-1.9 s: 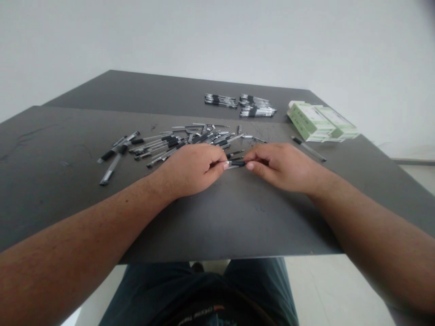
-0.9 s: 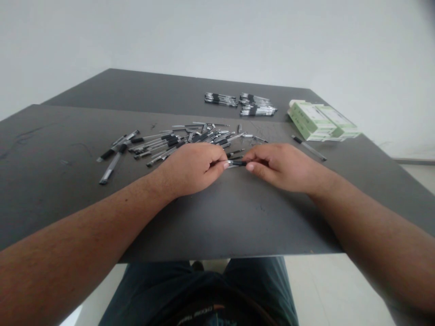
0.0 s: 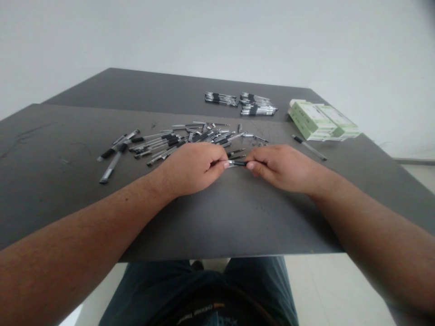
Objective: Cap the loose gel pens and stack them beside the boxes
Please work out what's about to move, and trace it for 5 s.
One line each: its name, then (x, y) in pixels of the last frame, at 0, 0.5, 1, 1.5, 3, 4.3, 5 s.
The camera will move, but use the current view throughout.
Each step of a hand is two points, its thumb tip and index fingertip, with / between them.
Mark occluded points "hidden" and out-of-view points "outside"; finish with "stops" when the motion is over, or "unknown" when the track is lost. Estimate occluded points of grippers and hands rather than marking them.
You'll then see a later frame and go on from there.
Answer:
clear gel pen with black grip: (241, 163) (241, 164) (242, 163) (242, 163) (257, 134) (283, 146) (283, 155)
clear pen cap with black clip: hidden hidden hidden hidden (285, 174) (285, 174) (297, 173)
left hand: (225, 162)/(222, 168) (226, 166)/(224, 169) (225, 164)/(222, 169) (225, 164)/(221, 169) (203, 149)/(206, 149) (205, 151)/(207, 151) (206, 154)/(209, 153)
right hand: (246, 166)/(247, 170) (246, 166)/(244, 170) (247, 165)/(246, 167) (246, 167)/(248, 170) (256, 137)/(260, 144) (280, 157)/(287, 155) (286, 168)/(291, 164)

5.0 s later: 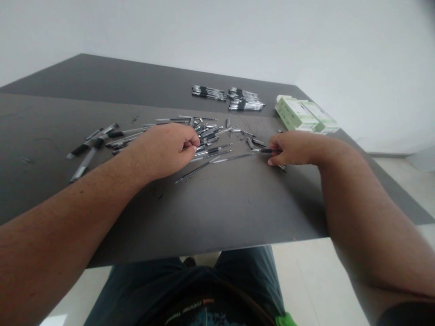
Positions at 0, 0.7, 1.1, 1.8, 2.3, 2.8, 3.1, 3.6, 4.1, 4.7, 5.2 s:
clear gel pen with black grip: (269, 150) (269, 153) (267, 140) (249, 154) (246, 154) (250, 133) (242, 140) (238, 145) (236, 149) (236, 154) (237, 153)
clear pen cap with black clip: (282, 167) hidden hidden (226, 156) (218, 148) (211, 141) (211, 135) (215, 139) (219, 145) (221, 152) (222, 149)
left hand: (192, 149)/(196, 149) (193, 148)/(195, 149) (198, 150)/(202, 152) (222, 171)/(233, 164) (219, 166)/(224, 168) (205, 149)/(208, 145) (204, 143)/(203, 138) (206, 147)/(207, 141) (211, 152)/(214, 148) (214, 158)/(216, 154) (216, 152)/(216, 150)
right hand: (272, 163)/(277, 158) (279, 164)/(278, 160) (267, 155)/(269, 149) (227, 168)/(240, 163) (224, 168)/(238, 161) (250, 138)/(247, 140) (248, 142)/(240, 143) (246, 148)/(238, 149) (243, 151)/(236, 153) (243, 155)/(237, 157) (242, 153)/(236, 157)

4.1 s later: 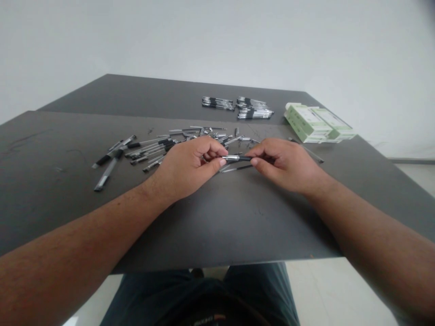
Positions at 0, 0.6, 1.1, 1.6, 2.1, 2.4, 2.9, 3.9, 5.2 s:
clear gel pen with black grip: (246, 158) (246, 163) (247, 163) (241, 167) (238, 171) (238, 174) (247, 170) (242, 176) (240, 146)
clear pen cap with black clip: (231, 158) (233, 163) (233, 161) (236, 166) (234, 172) (224, 174) (237, 169) (227, 175) (220, 141)
left hand: (222, 161)/(224, 157) (224, 167)/(227, 163) (227, 162)/(226, 160) (234, 169)/(229, 169) (229, 174)/(228, 173) (236, 176)/(227, 172) (235, 173)/(238, 170) (234, 178)/(228, 175) (216, 138)/(212, 145)
right hand: (253, 161)/(246, 162) (254, 164)/(247, 166) (253, 163)/(246, 166) (238, 169)/(244, 172) (237, 175)/(231, 175) (242, 178)/(228, 177) (248, 172)/(235, 175) (244, 181)/(229, 180) (257, 152)/(252, 152)

